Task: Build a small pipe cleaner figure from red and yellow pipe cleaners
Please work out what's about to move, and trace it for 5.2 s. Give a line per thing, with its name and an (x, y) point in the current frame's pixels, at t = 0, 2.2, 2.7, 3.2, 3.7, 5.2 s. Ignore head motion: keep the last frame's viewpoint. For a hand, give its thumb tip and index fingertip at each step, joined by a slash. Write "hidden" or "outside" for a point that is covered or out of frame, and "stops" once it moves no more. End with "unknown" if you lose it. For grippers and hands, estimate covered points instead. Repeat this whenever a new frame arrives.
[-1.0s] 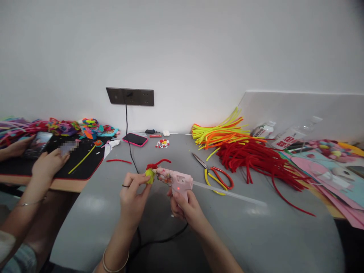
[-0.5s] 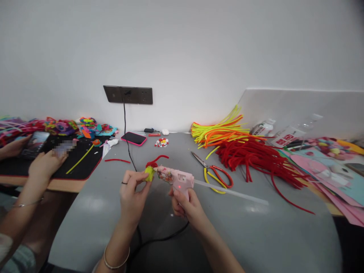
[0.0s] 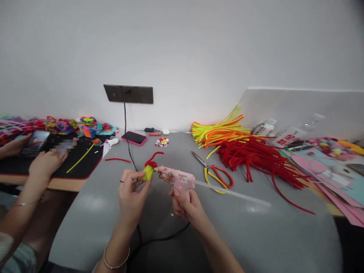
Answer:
pink hot glue gun: (180, 180) (116, 163) stops
red and yellow pipe cleaner figure: (149, 171) (120, 179) (138, 177) (147, 176) (147, 177) (154, 184)
left hand: (151, 178)/(146, 176) (114, 184)/(109, 180) (136, 184)/(133, 180) (144, 184)/(145, 180) (145, 185)/(143, 181) (151, 186)/(146, 185)
right hand: (176, 190)/(171, 195) (119, 166)/(124, 168) (152, 152)/(153, 161) (164, 168)/(164, 169) (165, 179)/(163, 182) (165, 193)/(163, 197)

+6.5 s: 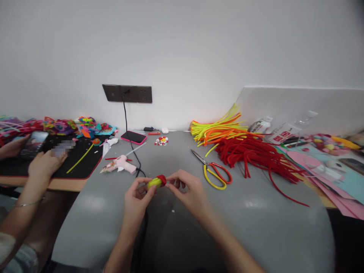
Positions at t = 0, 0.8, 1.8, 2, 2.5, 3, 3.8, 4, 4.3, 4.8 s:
pink hot glue gun: (119, 163) (118, 163) (168, 154) (177, 167) (178, 176) (178, 176) (178, 180) (178, 181) (178, 181) (165, 156)
red and yellow pipe cleaner figure: (158, 182) (117, 186) (133, 173) (141, 172) (150, 172) (151, 172) (148, 173) (147, 173) (147, 173) (133, 174)
left hand: (157, 185)/(152, 181) (112, 188)/(109, 191) (130, 176)/(124, 177) (141, 176)/(135, 176) (152, 180)/(146, 179) (152, 180)/(147, 180) (149, 179)/(141, 181) (148, 179)/(140, 181) (144, 179)/(138, 180) (129, 181)/(124, 181)
right hand: (168, 183)/(167, 183) (124, 166)/(126, 162) (173, 156)/(164, 163) (181, 175)/(168, 181) (176, 183)/(170, 189) (175, 185)/(173, 194) (175, 190)/(173, 198) (175, 191)/(176, 201) (175, 192)/(171, 198) (165, 159)/(166, 171)

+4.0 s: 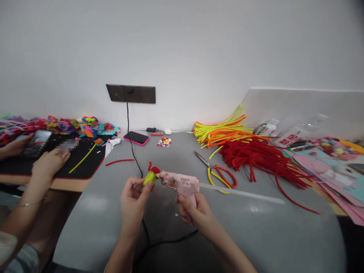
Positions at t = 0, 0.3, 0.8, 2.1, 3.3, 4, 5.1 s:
pink hot glue gun: (184, 184) (183, 185) (170, 158) (131, 157) stops
red and yellow pipe cleaner figure: (151, 175) (151, 176) (136, 176) (132, 174) (151, 176) (150, 177) (152, 180)
left hand: (152, 182)/(144, 183) (148, 181)/(141, 182) (133, 183)/(127, 183) (131, 181)/(126, 179) (150, 179)/(142, 183) (144, 178)/(141, 176) (144, 182)/(141, 180)
right hand: (180, 195)/(180, 205) (180, 197)/(176, 202) (169, 161)/(170, 173) (140, 164)/(137, 167) (157, 178)/(157, 182) (184, 173)/(179, 170) (168, 187)/(162, 177)

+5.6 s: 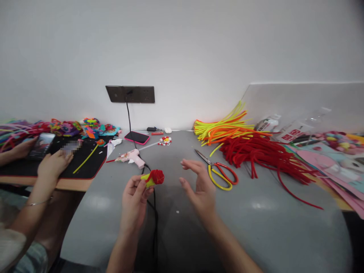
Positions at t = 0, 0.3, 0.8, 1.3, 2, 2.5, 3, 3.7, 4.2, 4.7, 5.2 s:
red and yellow pipe cleaner figure: (154, 178) (154, 178) (159, 182) (156, 180) (159, 180) (160, 180) (160, 178) (163, 178) (163, 179) (162, 180) (162, 183)
left hand: (147, 180)/(143, 178) (147, 180)/(144, 179) (152, 182)/(150, 181) (149, 180)/(146, 180) (150, 181)/(149, 181) (153, 181)/(150, 181) (153, 181)/(151, 175) (161, 188)/(160, 186) (160, 188)/(160, 186) (159, 187)/(156, 187) (158, 186)/(154, 187)
right hand: (182, 176)/(183, 161) (192, 175)/(202, 157) (172, 182)/(167, 182) (180, 190)/(182, 172) (181, 182)/(181, 184) (183, 183)/(192, 192) (210, 167)/(206, 171) (175, 183)/(177, 182) (175, 178)/(174, 180) (173, 183)/(171, 187) (170, 186)/(168, 190)

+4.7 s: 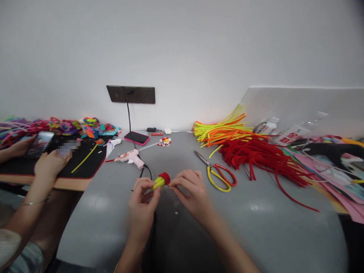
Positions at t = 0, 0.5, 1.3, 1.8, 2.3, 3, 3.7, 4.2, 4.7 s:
red and yellow pipe cleaner figure: (162, 180) (161, 184) (158, 181) (167, 185) (169, 185) (167, 208) (162, 212) (160, 185) (165, 162)
left hand: (159, 187)/(156, 188) (158, 186)/(153, 187) (154, 185)/(150, 186) (160, 186)/(157, 185) (167, 190)/(163, 183) unknown
right hand: (172, 184)/(171, 188) (169, 187)/(167, 191) (179, 185)/(177, 190) (173, 192)/(175, 180) (172, 188)/(172, 186) (185, 177)/(187, 165) (189, 185)/(186, 180) (200, 188)/(195, 186) (191, 177)/(189, 169)

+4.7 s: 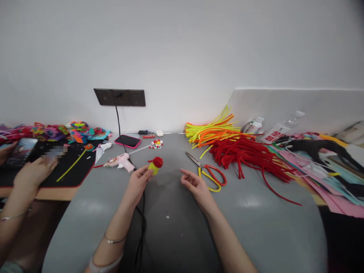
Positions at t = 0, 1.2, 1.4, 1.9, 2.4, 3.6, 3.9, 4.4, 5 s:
red and yellow pipe cleaner figure: (155, 165) (146, 164) (148, 165) (155, 166) stops
left hand: (153, 170)/(155, 167) (144, 163)/(151, 164) (145, 164)/(152, 165) (154, 171)/(156, 167) stops
right hand: (181, 180)/(179, 172) (181, 172)/(179, 173) (181, 174)/(179, 174) (187, 168)/(187, 174) (187, 168)/(185, 172) (190, 167)/(189, 179) (187, 170)/(183, 173) (179, 175)/(178, 176) (183, 170)/(182, 179)

